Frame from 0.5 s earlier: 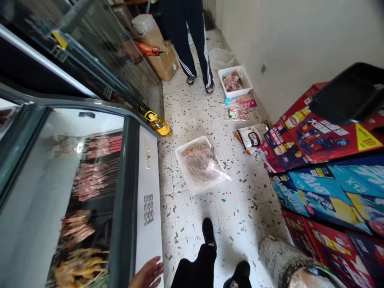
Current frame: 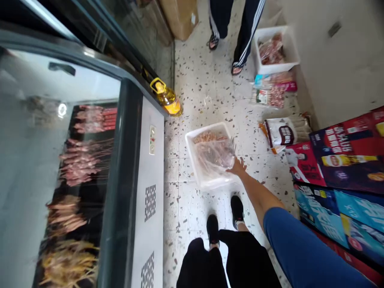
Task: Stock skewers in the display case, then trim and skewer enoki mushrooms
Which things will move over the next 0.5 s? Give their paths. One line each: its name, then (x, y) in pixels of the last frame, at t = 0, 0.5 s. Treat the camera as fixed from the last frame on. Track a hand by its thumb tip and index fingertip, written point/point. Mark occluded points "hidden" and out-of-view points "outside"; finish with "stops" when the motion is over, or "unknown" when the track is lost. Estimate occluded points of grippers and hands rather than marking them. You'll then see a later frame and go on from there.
clear plastic bag: (216, 157) (247, 213)
right hand: (227, 169)/(234, 161) (274, 223)/(263, 214)

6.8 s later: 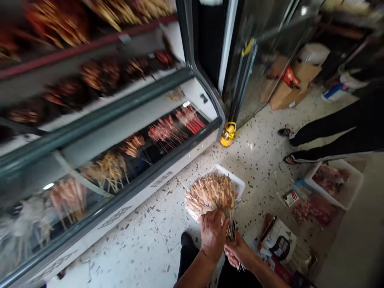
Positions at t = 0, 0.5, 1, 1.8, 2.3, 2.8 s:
bundle of pale meat skewers: (212, 198) (225, 201) (222, 215) (207, 231) (221, 255) (199, 217)
left hand: (226, 217)/(224, 212) (256, 265)/(261, 244) (236, 283)/(243, 270) outside unknown
right hand: (219, 238)/(229, 247) outside outside outside outside outside

